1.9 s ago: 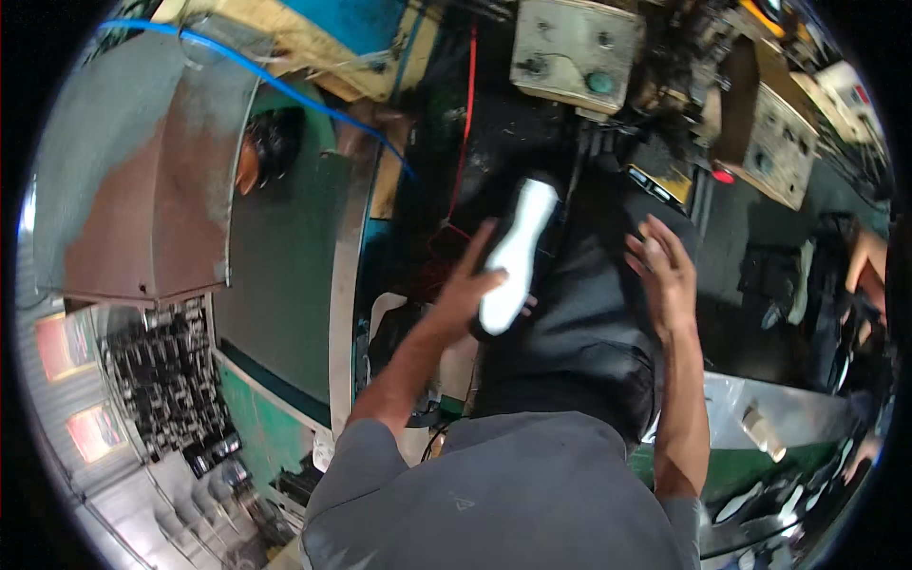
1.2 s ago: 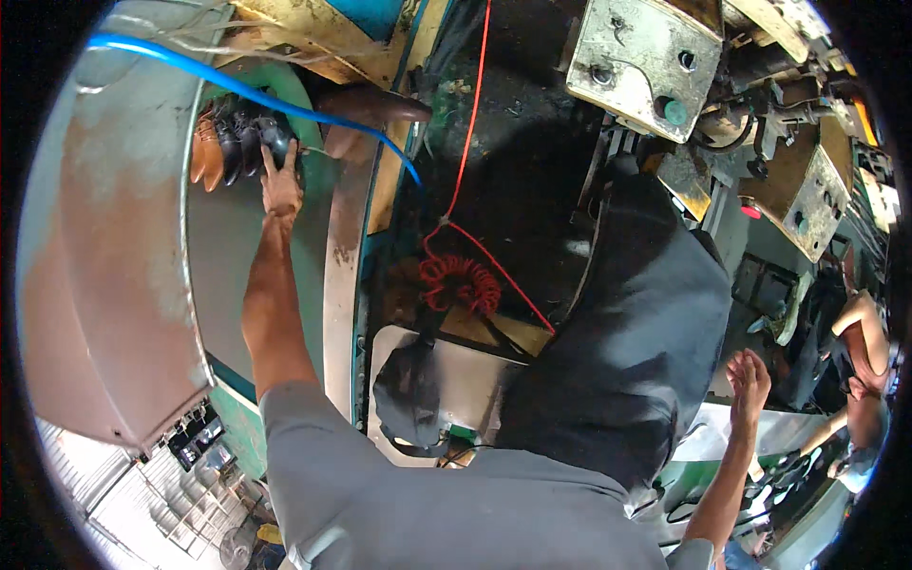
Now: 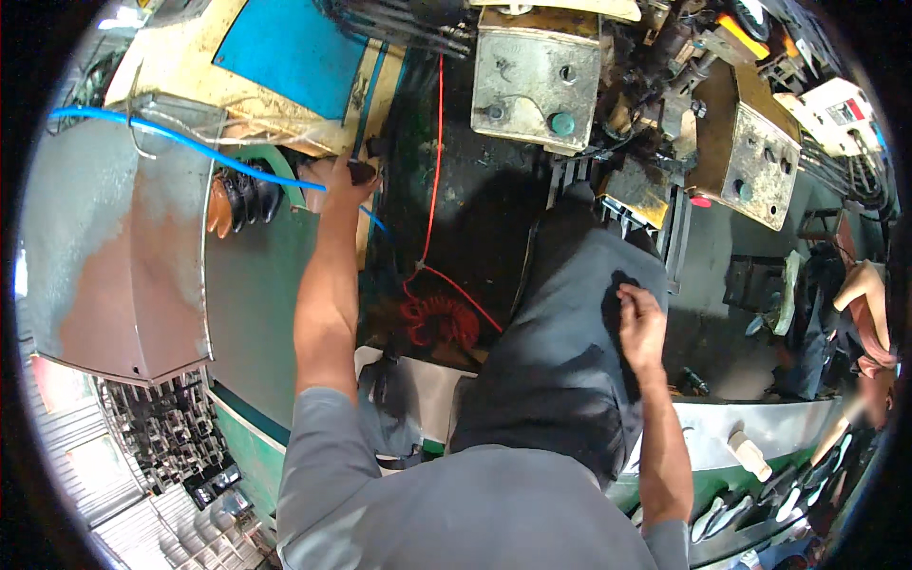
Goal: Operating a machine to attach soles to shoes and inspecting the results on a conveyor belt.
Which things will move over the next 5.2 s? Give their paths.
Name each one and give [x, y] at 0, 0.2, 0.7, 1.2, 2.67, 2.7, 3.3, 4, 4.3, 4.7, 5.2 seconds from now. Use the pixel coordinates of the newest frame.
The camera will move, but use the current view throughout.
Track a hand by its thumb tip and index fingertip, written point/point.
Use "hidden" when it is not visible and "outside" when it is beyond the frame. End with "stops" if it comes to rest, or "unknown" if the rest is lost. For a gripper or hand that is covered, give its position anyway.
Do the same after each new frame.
black shoe with white insole: [750, 17] [750, 17] [750, 17] [778, 98] [685, 479] [682, 479] [672, 460] [700, 470] [721, 442] [657, 392] [656, 375]
metal lasting pliers: hidden [684, 456] [684, 456] [684, 456] [662, 458] [659, 462] [699, 483] [669, 458] [664, 476] stops
left hand: [364, 156]/[359, 152] [383, 168]/[393, 165] [469, 158]/[478, 166] [704, 40]/[715, 56] [667, 453]/[687, 420] [667, 455]/[686, 423] [664, 440]/[668, 427] [679, 435]/[691, 423] [673, 436]/[704, 376] [630, 405]/[679, 358] [650, 323]/[664, 292]
right hand: [628, 299]/[626, 288] [627, 319]/[627, 303] [615, 314]/[618, 300] [619, 304]/[622, 293] [651, 466]/[653, 466] [650, 469]/[650, 467] [688, 470]/[691, 470] [658, 459]/[666, 465] [650, 439]/[696, 415] [621, 397]/[676, 374] [613, 380]/[677, 351]

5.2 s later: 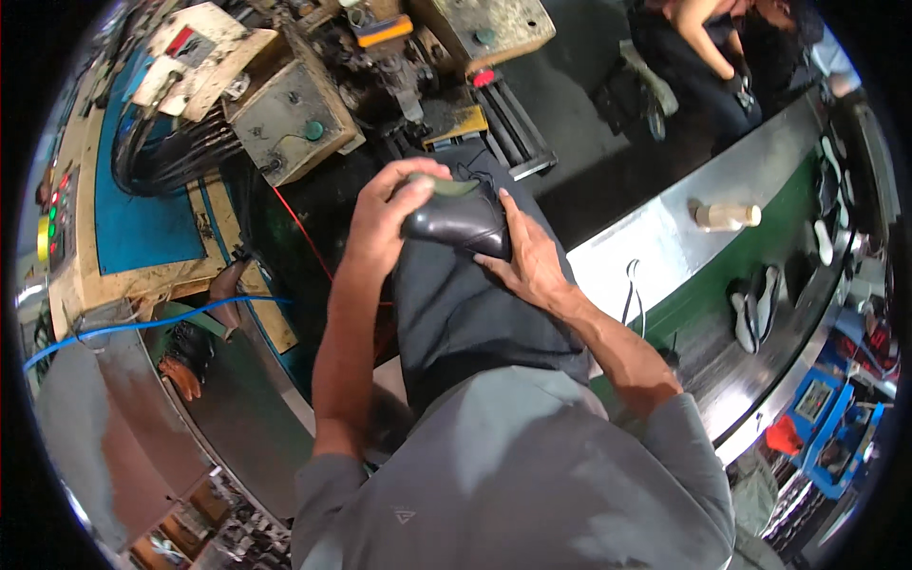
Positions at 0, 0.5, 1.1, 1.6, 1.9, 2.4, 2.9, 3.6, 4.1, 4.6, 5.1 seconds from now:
black shoe with white insole: [456, 217] [368, 255] [285, 359] [232, 404] [228, 398] hidden hidden [234, 408] stops
black shoe with white insole: [665, 362] hidden hidden hidden hidden [649, 391] [667, 367] [506, 275] [511, 275] [512, 268] [483, 260]
left hand: [426, 189]/[432, 161] [387, 288]/[423, 241] [306, 361]/[285, 349] [268, 426]/[242, 405] [254, 407]/[232, 391] [264, 365]/[250, 351] [497, 203]/[503, 183] [482, 202]/[482, 189] [495, 203]/[493, 187] [470, 213]/[487, 194] [447, 290]/[447, 203]
right hand: [485, 263]/[507, 191] [442, 207]/[441, 161] [431, 221]/[424, 214] [543, 166]/[542, 164] [660, 223]/[655, 219] [638, 421]/[675, 416] [650, 363]/[648, 363] [493, 226]/[512, 194] [520, 227]/[509, 196] [531, 227]/[521, 205] [489, 320]/[523, 242]

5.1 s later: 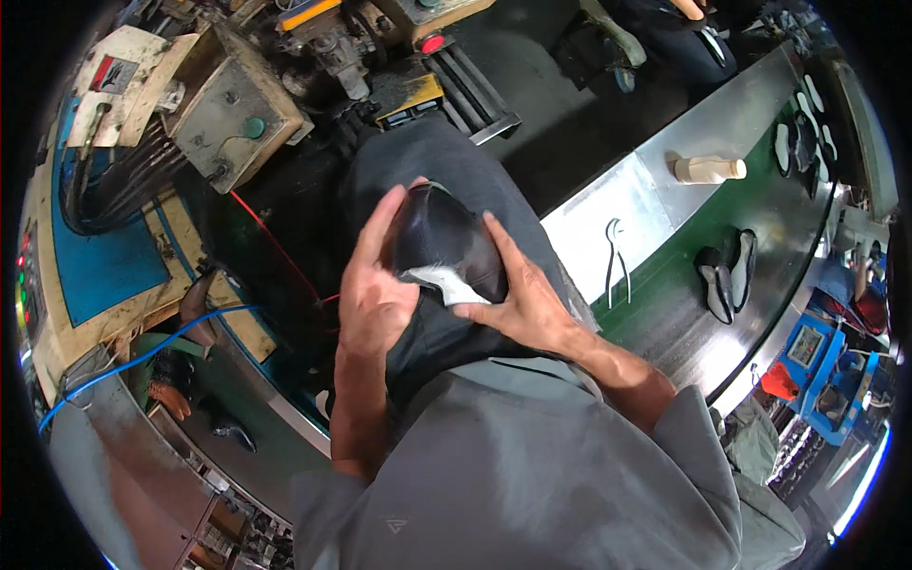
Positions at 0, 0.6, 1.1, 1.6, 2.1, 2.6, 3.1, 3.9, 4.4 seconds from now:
black shoe with white insole: [445, 245] [397, 213] [372, 228] [372, 229] [369, 131] outside outside outside outside
left hand: [404, 292]/[396, 188] [343, 264]/[331, 170] [347, 213]/[333, 206] [324, 199]/[326, 196] [306, 154]/[327, 140] [393, 149]/[383, 138] [377, 156]/[371, 144] [380, 156]/[375, 140] [364, 161]/[361, 149]
right hand: [461, 308]/[489, 217] [438, 266]/[439, 167] [435, 281]/[377, 266] [433, 281]/[380, 270] [452, 216]/[390, 182] [303, 10]/outside [280, 13]/outside outside outside

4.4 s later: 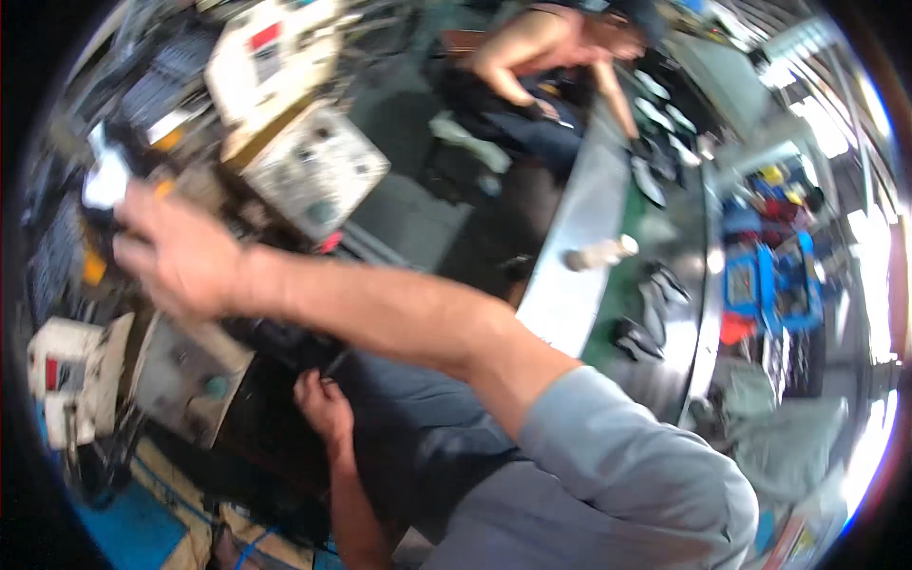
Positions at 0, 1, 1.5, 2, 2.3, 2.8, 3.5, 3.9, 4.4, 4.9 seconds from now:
black shoe with white insole: [111, 178] [235, 315] stops
black shoe with white insole: [637, 341] [631, 362] [569, 403] [464, 473] [488, 463] [491, 454] [494, 457] [492, 458] [490, 454] [483, 459]
left hand: [324, 383]/[316, 372] [377, 374]/[368, 348] [536, 362]/[545, 331] [407, 433]/[399, 423] [420, 417]/[417, 401] [421, 408]/[416, 390] [424, 417]/[416, 395] [424, 418]/[420, 391] [418, 409]/[417, 391] [442, 491]/[446, 474]
right hand: [147, 286]/[126, 257] [616, 370]/[638, 349] [543, 410]/[538, 359] [460, 468]/[446, 414] [444, 441]/[437, 392] [447, 423]/[440, 383] [440, 408]/[436, 393] [436, 408]/[442, 399] [467, 433]/[457, 390] [476, 449]/[472, 382]

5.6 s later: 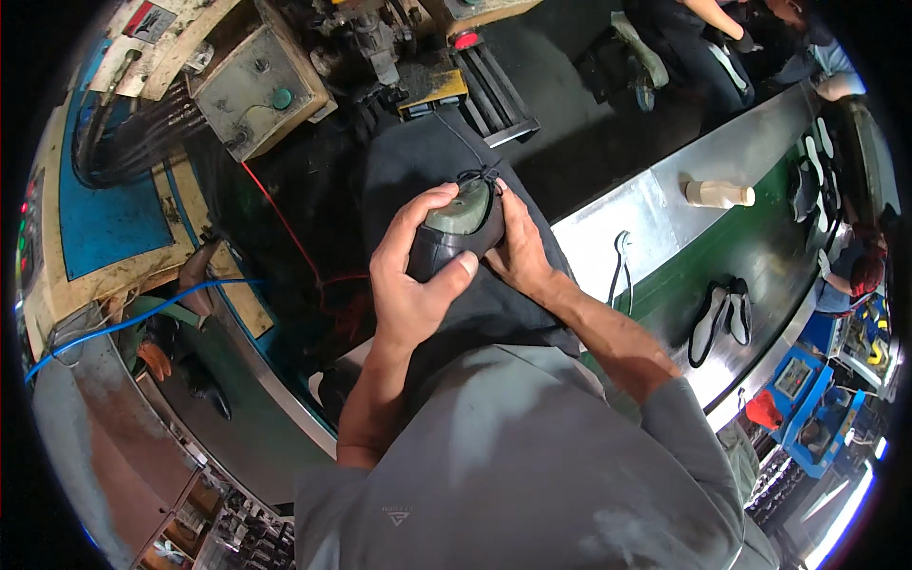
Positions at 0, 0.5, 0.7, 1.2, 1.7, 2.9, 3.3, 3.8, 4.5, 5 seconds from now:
black shoe with white insole: outside outside outside outside outside [276, 121] [288, 72] [309, 55] [212, 372] [178, 407]
black shoe with white insole: [456, 228] [390, 211] [391, 213] [394, 210] [456, 118] outside hidden hidden hidden hidden
left hand: [462, 259]/[441, 192] [379, 196]/[361, 181] [366, 191]/[339, 176] [347, 177]/[350, 175] [301, 43]/[310, 37] [255, 168]/[330, 141] [281, 112]/[349, 110] [323, 99]/[338, 95] [256, 374]/[229, 382] [238, 407]/[219, 396]
right hand: [477, 243]/[498, 182] [443, 277]/[390, 245] [446, 268]/[394, 252] [442, 265]/[397, 247] [491, 205]/[456, 162] outside outside unknown

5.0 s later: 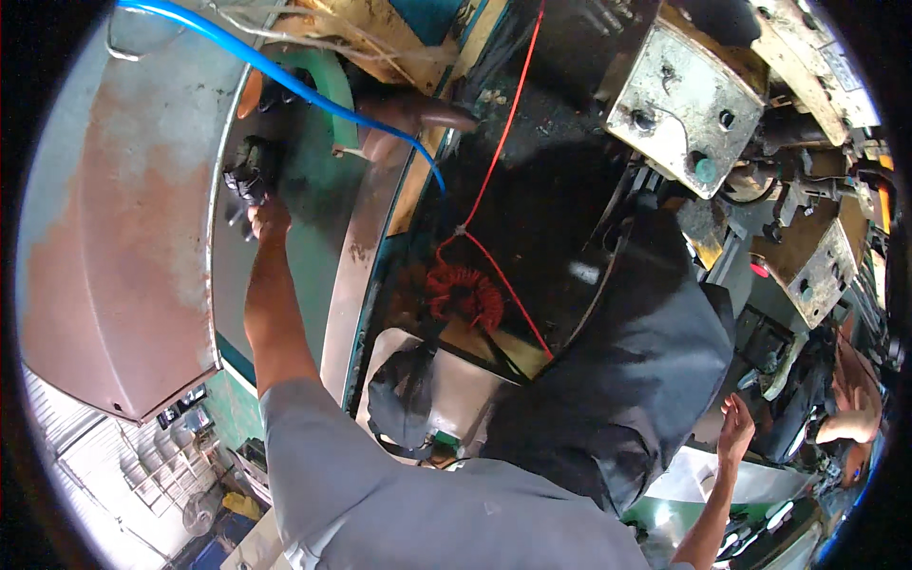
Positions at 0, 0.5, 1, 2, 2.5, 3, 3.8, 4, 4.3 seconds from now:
black shoe with white insole: [255, 171] hidden hidden [313, 258] stops
black shoe with white insole: hidden hidden [594, 546] [712, 526] [719, 490] [697, 480] [685, 506] [680, 504] [695, 476]
left hand: [304, 219]/[298, 190] [347, 213]/[353, 209] [632, 285]/[634, 291] [715, 443]/[742, 439] [663, 486]/[729, 451] [667, 488]/[718, 464] [695, 438]/[706, 401] [689, 443]/[703, 402] [699, 404]/[710, 371]
right hand: [739, 418]/[739, 407] [627, 522]/[641, 519] [581, 541]/[585, 560] [660, 482]/[706, 449] [669, 433]/[739, 429] [664, 434]/[725, 440] [698, 455]/[705, 427] [680, 453]/[702, 434] [620, 479]/[651, 462]

